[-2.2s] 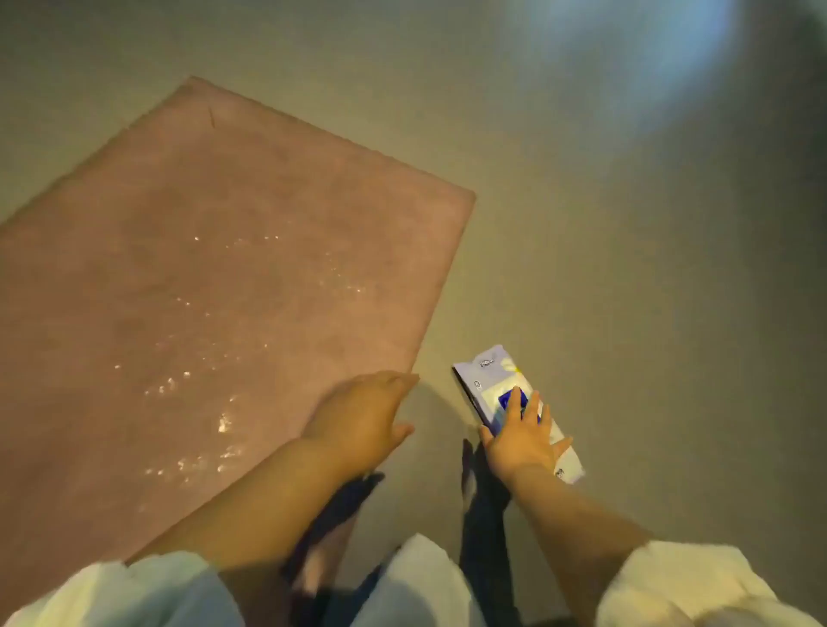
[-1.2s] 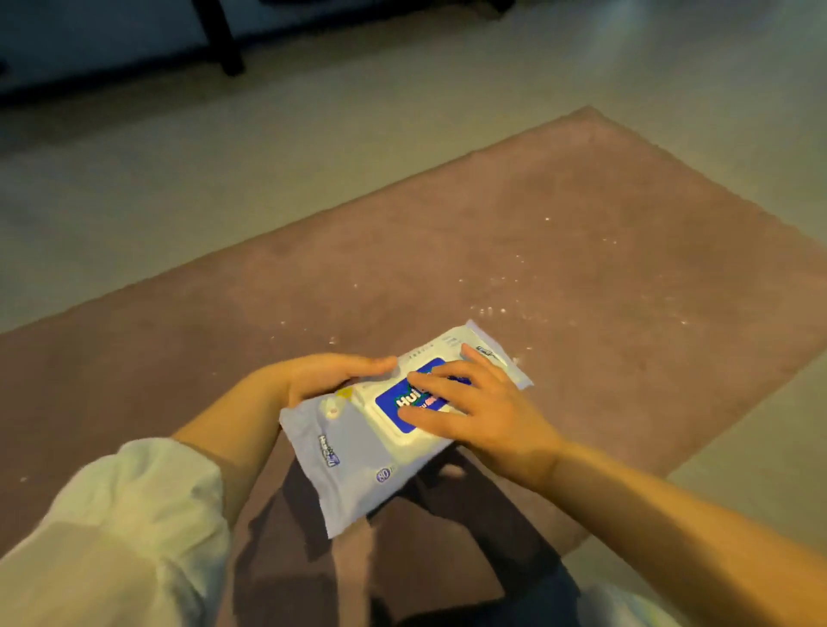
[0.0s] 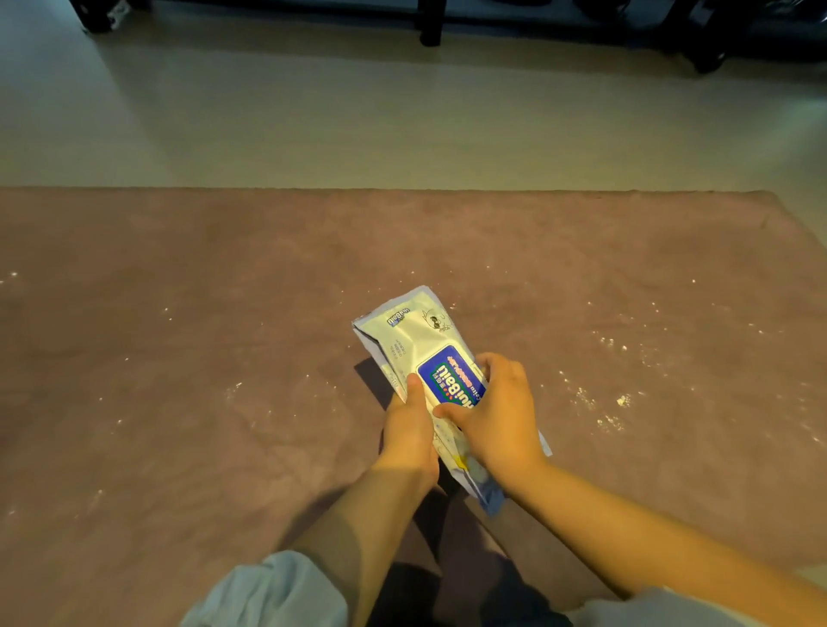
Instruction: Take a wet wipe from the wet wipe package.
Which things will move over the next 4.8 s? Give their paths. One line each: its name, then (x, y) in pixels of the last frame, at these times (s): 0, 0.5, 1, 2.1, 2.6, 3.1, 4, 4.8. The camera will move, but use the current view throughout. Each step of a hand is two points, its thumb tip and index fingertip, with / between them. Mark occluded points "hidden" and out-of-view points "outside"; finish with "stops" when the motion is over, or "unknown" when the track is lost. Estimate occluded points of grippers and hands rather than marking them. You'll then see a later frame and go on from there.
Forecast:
lavender wet wipe package: (450, 390) (412, 400) (189, 580) (167, 612) (303, 490) (338, 474) (368, 494) (385, 546)
white wet wipe: hidden hidden hidden hidden hidden (388, 444) (536, 458) hidden
left hand: (411, 376)/(431, 370) (350, 350)/(404, 362) (187, 551)/(206, 532) (221, 496)/(232, 485) (316, 462)/(312, 455) (333, 462)/(325, 449) (355, 480)/(357, 472) (313, 444)/(384, 448)
right hand: (429, 403)/(471, 357) (372, 453)/(379, 412) (192, 596)/(217, 520) (276, 462)/(294, 471) (346, 442)/(355, 442) (428, 420)/(411, 432) (592, 392)/(577, 388) (390, 454)/(438, 482)

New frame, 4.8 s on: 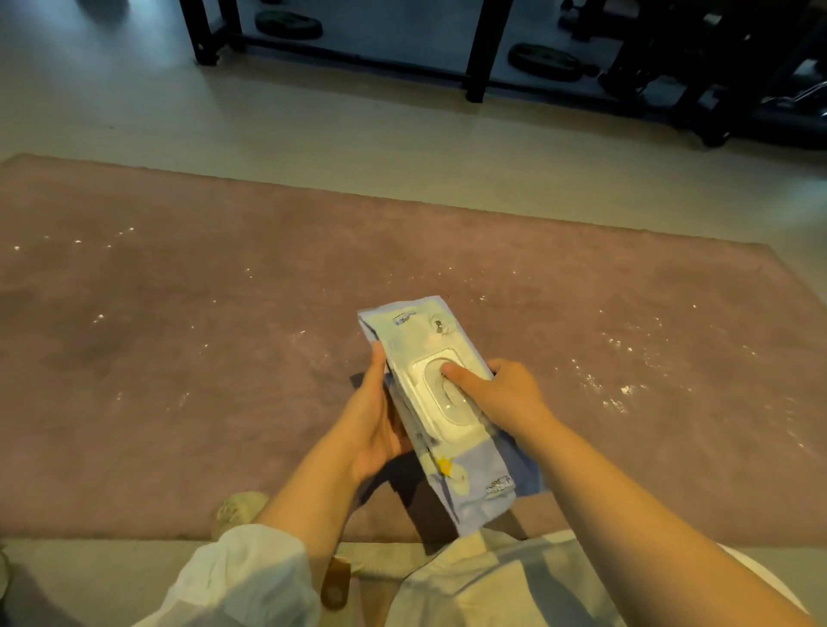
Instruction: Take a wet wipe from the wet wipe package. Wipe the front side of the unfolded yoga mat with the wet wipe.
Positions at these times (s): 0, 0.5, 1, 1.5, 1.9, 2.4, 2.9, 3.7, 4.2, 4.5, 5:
lavender wet wipe package: (442, 403) (447, 410) (710, 407) outside outside hidden hidden hidden hidden hidden hidden
white wet wipe: hidden hidden hidden hidden outside (483, 386) (275, 405) (188, 412) (238, 420) (234, 429) (207, 422)
left hand: (385, 343)/(434, 363) (449, 390)/(429, 381) (671, 389)/(622, 367) outside outside (479, 352)/(483, 359) (269, 394)/(286, 372) (114, 393)/(136, 387) (184, 430)/(169, 374) (185, 435)/(170, 441) (92, 555)/(91, 453)
right hand: (439, 364)/(475, 391) (452, 383)/(460, 394) (684, 377)/(698, 394) outside outside (511, 321)/(509, 313) (331, 359)/(295, 413) (255, 387)/(258, 359) (287, 386)/(282, 341) (272, 394)/(277, 382) (223, 370)/(222, 374)

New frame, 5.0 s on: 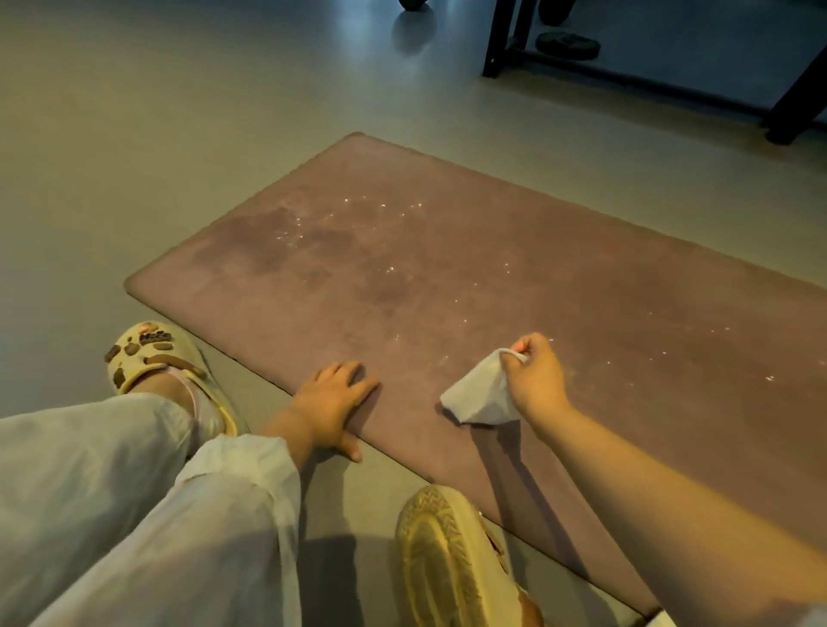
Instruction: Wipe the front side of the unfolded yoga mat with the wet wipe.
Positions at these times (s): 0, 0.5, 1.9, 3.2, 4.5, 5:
white wet wipe: (483, 392) (405, 387) outside outside outside outside
pink yoga mat: (633, 388) (610, 369) outside outside outside outside
left hand: (363, 456)/(374, 374) (353, 405)/(360, 392) (822, 553)/outside outside (683, 565)/(705, 548) (691, 592)/(695, 582)
right hand: (509, 352)/(512, 355) (377, 406)/(407, 375) outside outside outside outside

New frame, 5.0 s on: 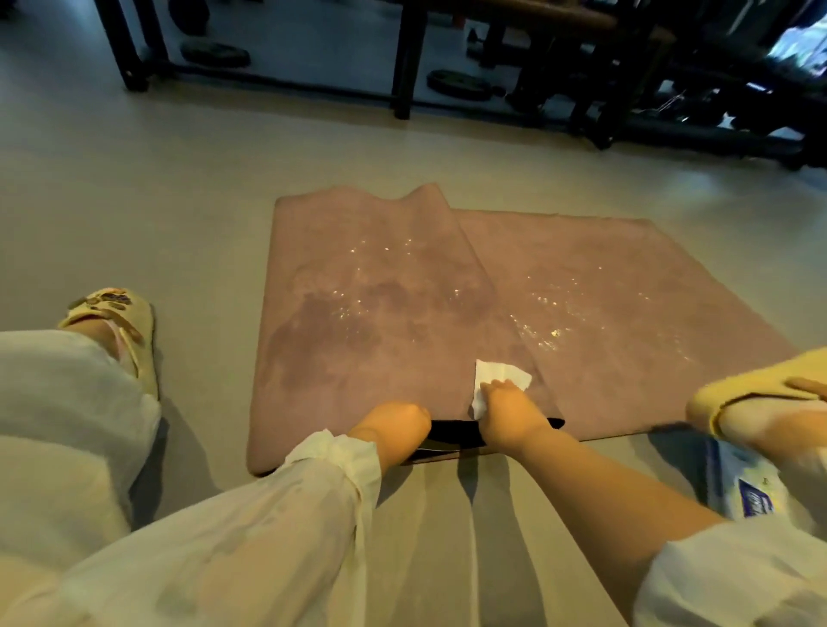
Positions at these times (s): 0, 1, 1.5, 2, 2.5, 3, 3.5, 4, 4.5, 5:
white wet wipe: (498, 384) (526, 394) (516, 392) (389, 366) (381, 383) (540, 380) (456, 412) (528, 414) (586, 404) (559, 442)
pink yoga mat: (485, 323) (488, 323) (508, 333) (512, 328) (521, 334) (506, 342) stops
left hand: (401, 428)/(407, 422) (393, 446)/(416, 409) (413, 468)/(425, 444) (331, 446)/(357, 412) (355, 467)/(369, 449) (425, 411)/(432, 397) (416, 428)/(430, 388) (413, 431)/(428, 400) (413, 433)/(426, 400) (404, 445)/(421, 412)
right hand: (487, 417)/(483, 403) (525, 432)/(514, 404) (499, 386)/(512, 385) (382, 399)/(370, 366) (371, 418)/(366, 380) (530, 408)/(536, 373) (427, 431)/(445, 397) (541, 433)/(572, 418) (569, 409)/(584, 403) (537, 452)/(574, 430)

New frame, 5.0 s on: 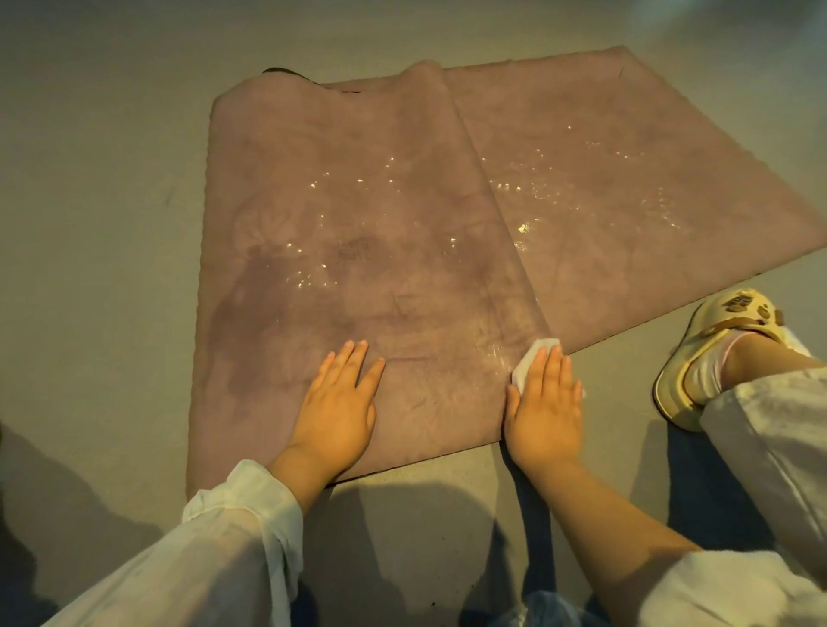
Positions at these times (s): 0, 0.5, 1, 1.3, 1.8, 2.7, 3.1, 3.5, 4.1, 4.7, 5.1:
white wet wipe: (535, 365) (476, 366) (329, 397) (278, 409) (220, 372) (257, 384) (257, 449) (312, 408) (535, 300) (432, 344) (475, 278)
pink yoga mat: (468, 246) (468, 246) (468, 246) (468, 246) (468, 246) (447, 239) (431, 264) stops
left hand: (358, 407)/(371, 365) (341, 389)/(362, 354) (219, 406)/(236, 380) (177, 403)/(186, 387) (201, 405)/(198, 403) (214, 405)/(197, 426) (197, 508)/(168, 526) (218, 418)/(173, 410) (379, 387)/(376, 355) (379, 393)/(377, 357) (370, 417)/(369, 383)
right hand: (512, 381)/(551, 347) (459, 378)/(478, 342) (326, 432)/(331, 393) (250, 446)/(250, 394) (234, 383)/(201, 353) (279, 391)/(240, 362) (280, 478)/(226, 449) (354, 418)/(302, 389) (534, 320)/(551, 286) (398, 373)/(418, 330) (453, 297)/(486, 266)

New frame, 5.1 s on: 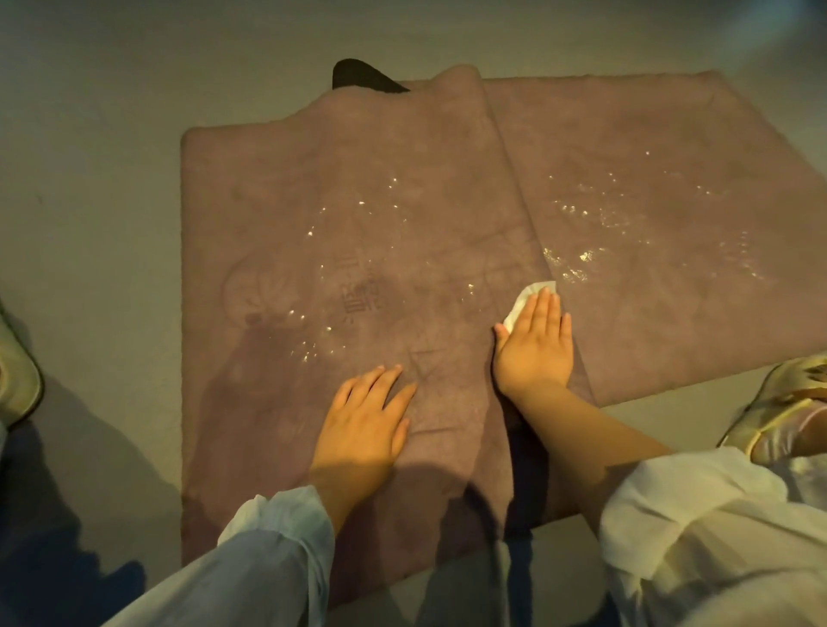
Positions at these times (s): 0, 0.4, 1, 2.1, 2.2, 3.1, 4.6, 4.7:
white wet wipe: (530, 304) (525, 262) (462, 295) (444, 340) (447, 341) (254, 360) (190, 358) (266, 349)
left hand: (399, 434)/(403, 398) (405, 424)/(410, 397) (405, 424)/(411, 396) (443, 363)/(443, 315) (457, 385)/(457, 338) (262, 365)/(246, 362) (222, 364)/(204, 339) (292, 357)/(276, 324)
right hand: (503, 321)/(543, 293) (517, 277)/(535, 250) (461, 306)/(468, 271) (459, 357)/(460, 356) (475, 364)/(478, 347) (414, 388)/(427, 342) stops

